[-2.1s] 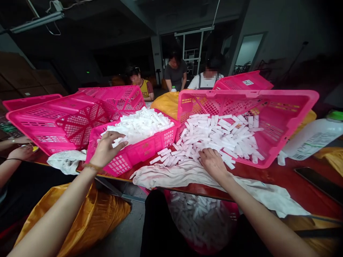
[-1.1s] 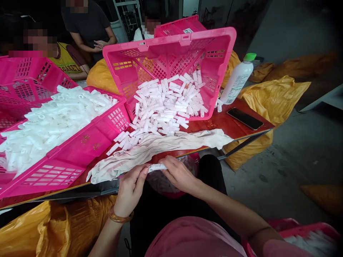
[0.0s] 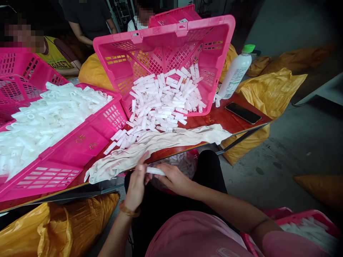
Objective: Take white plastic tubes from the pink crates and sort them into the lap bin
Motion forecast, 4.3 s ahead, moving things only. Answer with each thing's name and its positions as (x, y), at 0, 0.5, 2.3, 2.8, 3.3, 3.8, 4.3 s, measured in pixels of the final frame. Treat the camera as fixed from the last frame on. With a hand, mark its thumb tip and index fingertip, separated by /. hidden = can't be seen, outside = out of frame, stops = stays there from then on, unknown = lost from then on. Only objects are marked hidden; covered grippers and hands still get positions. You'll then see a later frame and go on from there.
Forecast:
white plastic tube: hidden hidden hidden (136, 174) (150, 182) (150, 181) (154, 183)
white plastic cap: hidden hidden (137, 134) (154, 176) (162, 185) (160, 183) (162, 185)
left hand: (145, 167)/(149, 157) (155, 177)/(157, 181) (20, 167)/(13, 168) (131, 176)/(134, 170) (146, 180)/(152, 172) (143, 182)/(145, 189) (149, 183)/(152, 195)
right hand: (157, 175)/(156, 175) (162, 182)/(158, 181) (134, 137)/(137, 134) (152, 184)/(151, 182) (156, 190)/(154, 188) (155, 187)/(152, 183) (158, 188)/(156, 185)

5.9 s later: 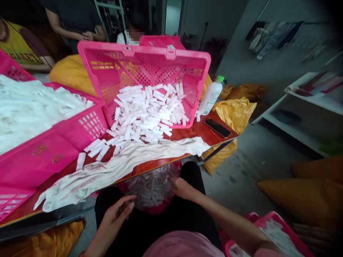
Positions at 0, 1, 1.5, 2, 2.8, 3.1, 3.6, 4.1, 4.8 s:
white plastic tube: hidden hidden hidden hidden (142, 191) (146, 189) (147, 196) (151, 199) hidden
white plastic cap: hidden (175, 152) (170, 174) (153, 182) (153, 197) (152, 189) (154, 195) (155, 199) hidden
left hand: (131, 203)/(135, 197) outside outside unknown
right hand: (168, 186)/(165, 182) (177, 156)/(173, 150) (166, 179)/(162, 177) (151, 190)/(149, 190) (147, 206)/(146, 206) (154, 189)/(148, 186) (154, 197)/(150, 193) (154, 201)/(151, 197) (157, 144)/(155, 139)

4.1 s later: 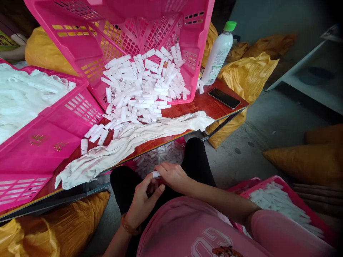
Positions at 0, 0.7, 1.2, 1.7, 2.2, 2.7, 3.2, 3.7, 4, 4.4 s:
white plastic tube: hidden hidden hidden (65, 165) (152, 170) (150, 165) (169, 167) hidden hidden hidden
white plastic cap: hidden hidden (168, 109) (158, 149) (158, 169) (155, 165) hidden hidden hidden hidden
white plastic cap: hidden hidden hidden hidden hidden hidden hidden hidden (156, 105) (173, 128)
left hand: (160, 184)/(161, 181) (139, 184)/(142, 177) outside (64, 158)/(71, 150) (149, 170)/(150, 170) (145, 168)/(147, 177) (147, 179)/(151, 174) (119, 185)/(124, 179) outside outside
right hand: (158, 176)/(156, 172) (155, 122)/(153, 117) (164, 112)/(167, 109) (156, 139)/(154, 145) (156, 171)/(153, 172) (155, 169)/(150, 166) (169, 175)/(167, 174) (153, 119)/(157, 121) (156, 112)/(160, 114) (170, 135)/(170, 136)

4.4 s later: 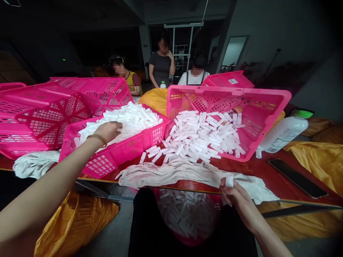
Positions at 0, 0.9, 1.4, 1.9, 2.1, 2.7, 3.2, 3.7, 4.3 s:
white plastic cap: (229, 181) (199, 210) (199, 211) (198, 220) (199, 218) hidden hidden hidden hidden
white plastic cap: hidden hidden hidden hidden hidden hidden hidden (196, 192) (195, 208)
left hand: (122, 131)/(123, 130) (194, 205)/(192, 209) (190, 202)/(188, 212) (190, 212)/(186, 226) (189, 216)/(190, 231) (151, 207)/(153, 204) (100, 143)/(95, 145) unknown
right hand: (225, 187)/(223, 187) (198, 214)/(193, 208) (194, 213)/(190, 210) (196, 228)/(193, 230) (196, 223)/(194, 225) (179, 209)/(177, 204) (160, 156)/(157, 155) (194, 199)/(189, 197) (191, 211)/(188, 207)

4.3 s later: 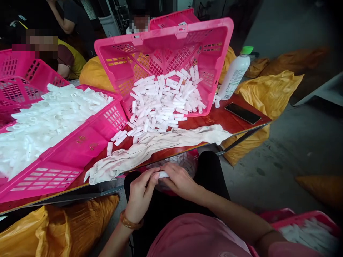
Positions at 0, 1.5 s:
white plastic tube: (159, 175) (156, 200)
white plastic cap: (165, 174) (166, 208)
left hand: (155, 175)/(158, 169) (157, 204)/(158, 206)
right hand: (162, 178)/(159, 176) (160, 198)/(162, 202)

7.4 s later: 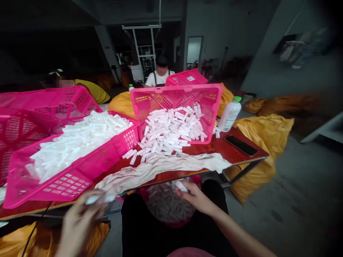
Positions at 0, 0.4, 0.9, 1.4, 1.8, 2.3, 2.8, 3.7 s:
white plastic tube: hidden (163, 191) (165, 198) (167, 195) (171, 198) hidden hidden hidden
white plastic cap: (181, 186) (176, 195) (174, 204) (172, 197) (174, 200) hidden hidden hidden
right hand: (179, 195)/(179, 196) (172, 199)/(168, 198) (167, 210)/(164, 208) (174, 198)/(169, 192) (176, 203)/(172, 200) (185, 202)/(181, 193) (169, 159)/(167, 157) (164, 192)/(163, 192)

